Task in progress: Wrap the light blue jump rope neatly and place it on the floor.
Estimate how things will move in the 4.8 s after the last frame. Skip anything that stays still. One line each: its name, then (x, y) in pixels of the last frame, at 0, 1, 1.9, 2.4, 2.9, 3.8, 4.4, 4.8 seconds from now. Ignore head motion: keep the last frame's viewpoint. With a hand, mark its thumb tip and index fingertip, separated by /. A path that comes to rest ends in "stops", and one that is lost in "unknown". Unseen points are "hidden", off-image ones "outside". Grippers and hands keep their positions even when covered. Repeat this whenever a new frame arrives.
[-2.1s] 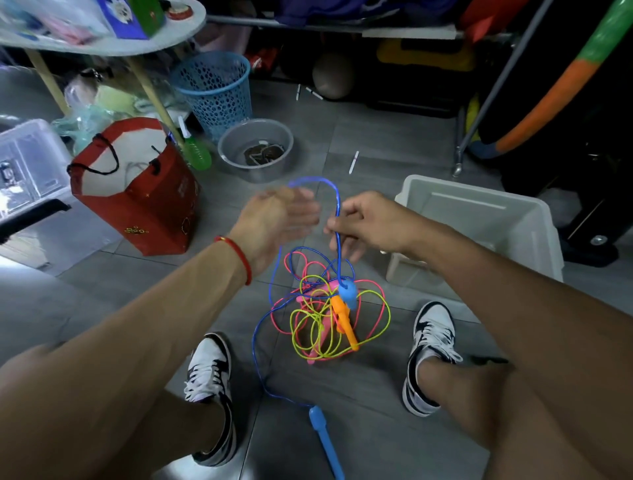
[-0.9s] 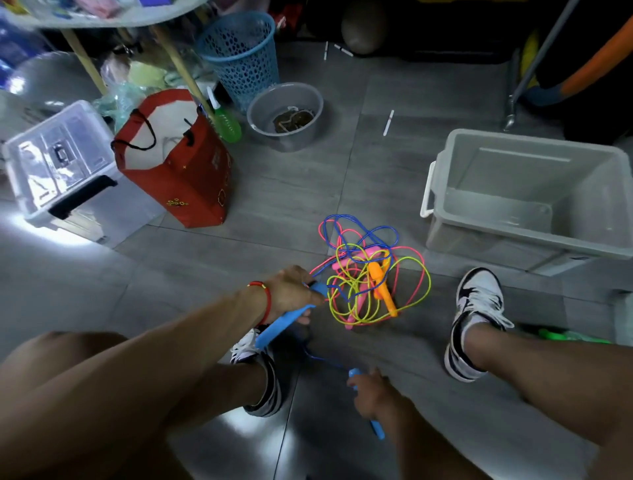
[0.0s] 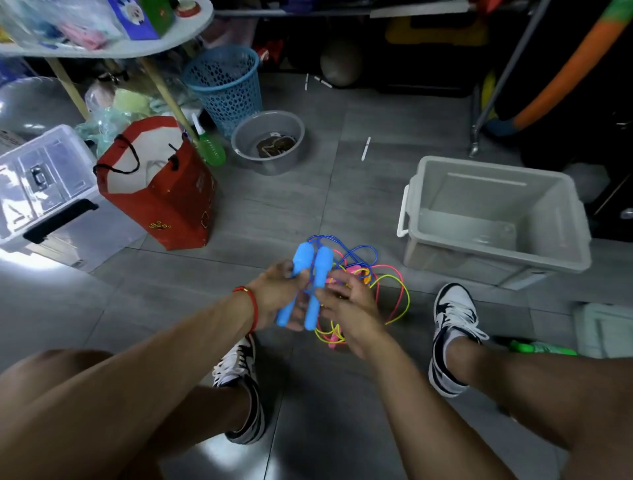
light blue jump rope: (308, 284) (349, 235) (356, 205) (306, 147) (312, 139) (360, 283) (323, 202) (309, 209)
left hand: (313, 274)/(315, 282) (355, 241)/(355, 241) (348, 230)/(349, 245) (306, 167)/(325, 177) (307, 157)/(331, 170) (341, 298)/(330, 289) (316, 227)/(317, 240) (299, 224)/(287, 233)
right hand: (316, 292)/(327, 273) (343, 195)/(362, 203) (379, 126)/(370, 166) (359, 163)/(356, 190) (332, 188)/(342, 226) (345, 253)/(357, 231) (343, 237)/(355, 265) (342, 241)/(344, 271)

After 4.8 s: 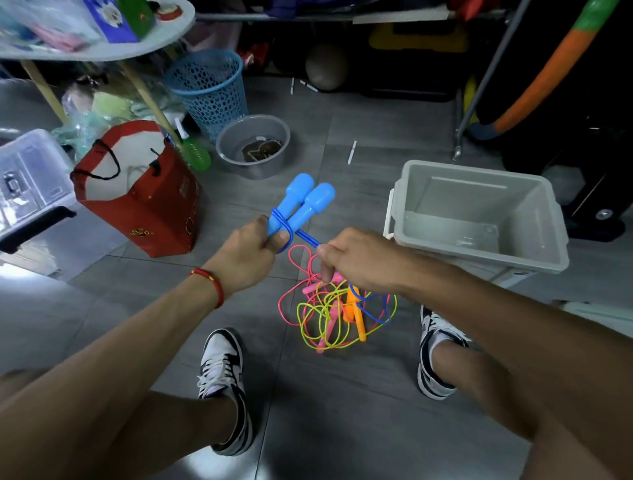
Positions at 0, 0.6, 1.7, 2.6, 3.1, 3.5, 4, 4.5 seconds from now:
light blue jump rope: (292, 216) (302, 243) (312, 226) (323, 276) (350, 315) (345, 320) (307, 231) (304, 230)
left hand: (283, 231)/(271, 240) (289, 257)/(280, 250) (304, 250)/(304, 256) (307, 285)/(301, 270) (350, 338)/(339, 305) (340, 338)/(328, 326) (297, 228)/(305, 253) (303, 225)/(297, 256)
right hand: (325, 248)/(328, 279) (327, 264)/(341, 270) (339, 260)/(342, 284) (345, 264)/(359, 277) (329, 260)/(363, 271) (335, 268)/(345, 276) (334, 252)/(339, 279) (332, 252)/(344, 259)

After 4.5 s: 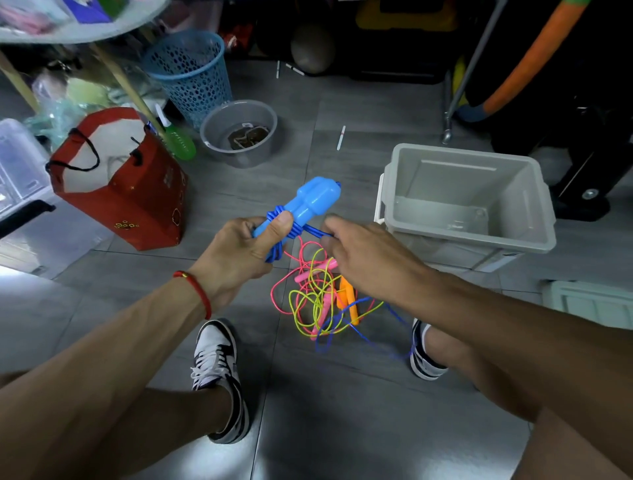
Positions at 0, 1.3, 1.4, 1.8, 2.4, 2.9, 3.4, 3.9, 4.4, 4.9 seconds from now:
light blue jump rope: (292, 216) (326, 278) (325, 291) (319, 299) (294, 215) (285, 213) (315, 199) (302, 203) (274, 217) (270, 209)
left hand: (291, 210)/(286, 243) (334, 296)/(298, 271) (331, 306)/(298, 282) (310, 314)/(299, 280) (287, 212)/(289, 240) (290, 217)/(260, 245) (305, 216)/(282, 212) (317, 227)/(268, 211) (297, 231)/(312, 214) (290, 221)/(290, 220)
right hand: (321, 238)/(334, 244) (331, 266)/(348, 256) (337, 268)/(356, 264) (340, 284)/(345, 276) (329, 222)/(320, 243) (312, 228)/(299, 254) (317, 168)/(321, 213) (300, 188)/(315, 224) (276, 208)/(302, 240) (312, 213)/(315, 237)

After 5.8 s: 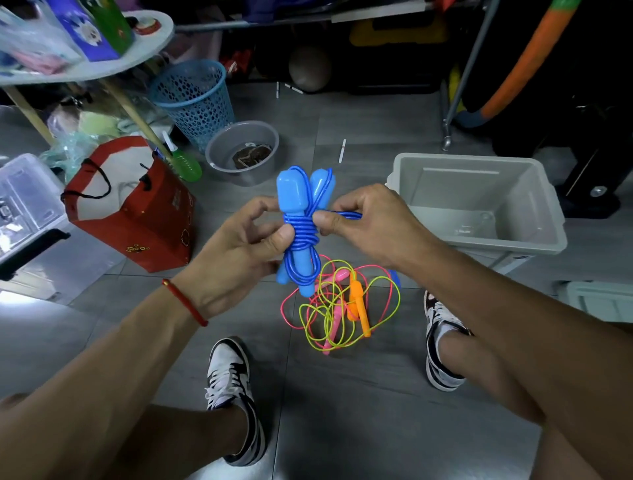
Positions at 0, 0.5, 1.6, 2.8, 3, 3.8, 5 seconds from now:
light blue jump rope: (302, 226) (289, 229) (293, 230) (291, 222) (296, 213) (301, 224) (288, 219)
left hand: (295, 235)/(298, 217) (308, 241)/(300, 233) (296, 233)/(302, 213) (320, 239)/(294, 214) (293, 222)/(285, 207) (308, 236)/(313, 222) (316, 217)/(319, 222)
right hand: (313, 213)/(322, 233) (311, 232)/(332, 249) (308, 209)/(313, 221) (293, 217)/(328, 235) (302, 199)/(325, 216) (322, 219)/(328, 234) (311, 211)/(323, 235)

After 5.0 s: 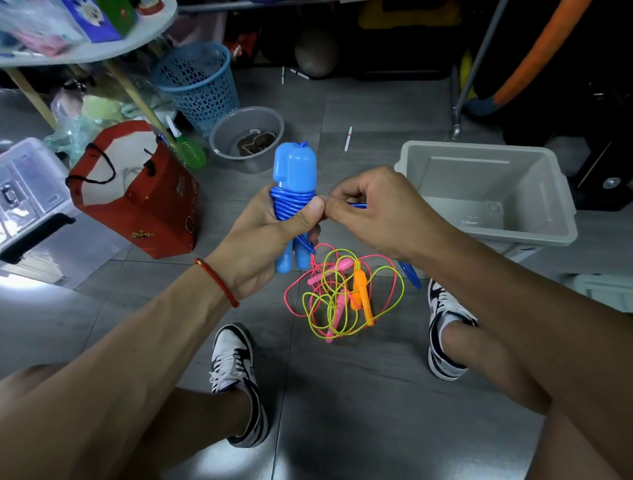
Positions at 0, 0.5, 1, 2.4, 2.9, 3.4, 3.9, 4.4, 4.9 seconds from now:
light blue jump rope: (294, 204) (303, 199) (301, 204) (320, 204) (300, 210) (298, 207) (289, 210) (284, 208) (282, 209)
left hand: (322, 203)/(325, 208) (298, 199)/(307, 189) (304, 208)/(289, 201) (332, 237)/(305, 197) (307, 209)/(304, 216) (303, 208)/(301, 204) (302, 209)/(294, 204) (297, 202)/(297, 201) (299, 202)/(303, 204)
right hand: (317, 196)/(329, 221) (323, 191)/(332, 207) (323, 213)/(341, 223) (338, 227)/(344, 231) (320, 229)/(312, 249) (312, 221)/(318, 242) (317, 228)/(314, 232) (316, 247)/(315, 249) (300, 226)/(310, 226)

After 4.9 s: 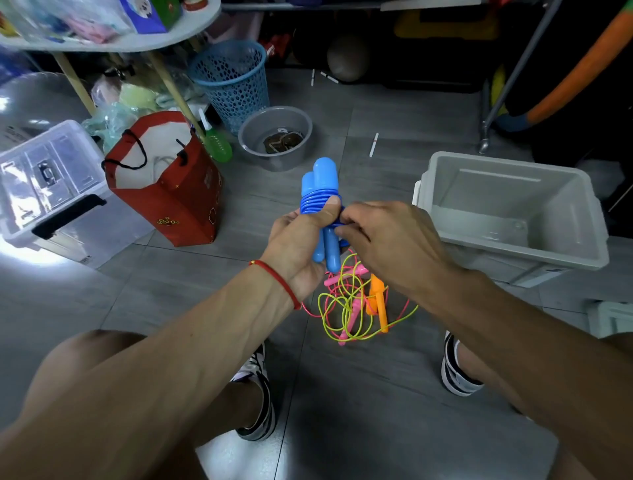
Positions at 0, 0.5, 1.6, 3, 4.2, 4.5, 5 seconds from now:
light blue jump rope: (321, 208) (327, 211) (324, 207) (327, 204) (317, 183) (326, 185) (328, 184)
left hand: (339, 202)/(341, 204) (342, 206)/(345, 213) (337, 197)/(340, 205) (338, 188)/(350, 201) (315, 163)/(330, 179) (310, 163)/(344, 177) (329, 188)/(336, 198)
right hand: (339, 226)/(348, 227) (343, 222)/(349, 218) (345, 208)/(351, 198) (343, 199)/(347, 206) (356, 197)/(363, 205) (350, 216)/(371, 224) (375, 203)/(400, 214)

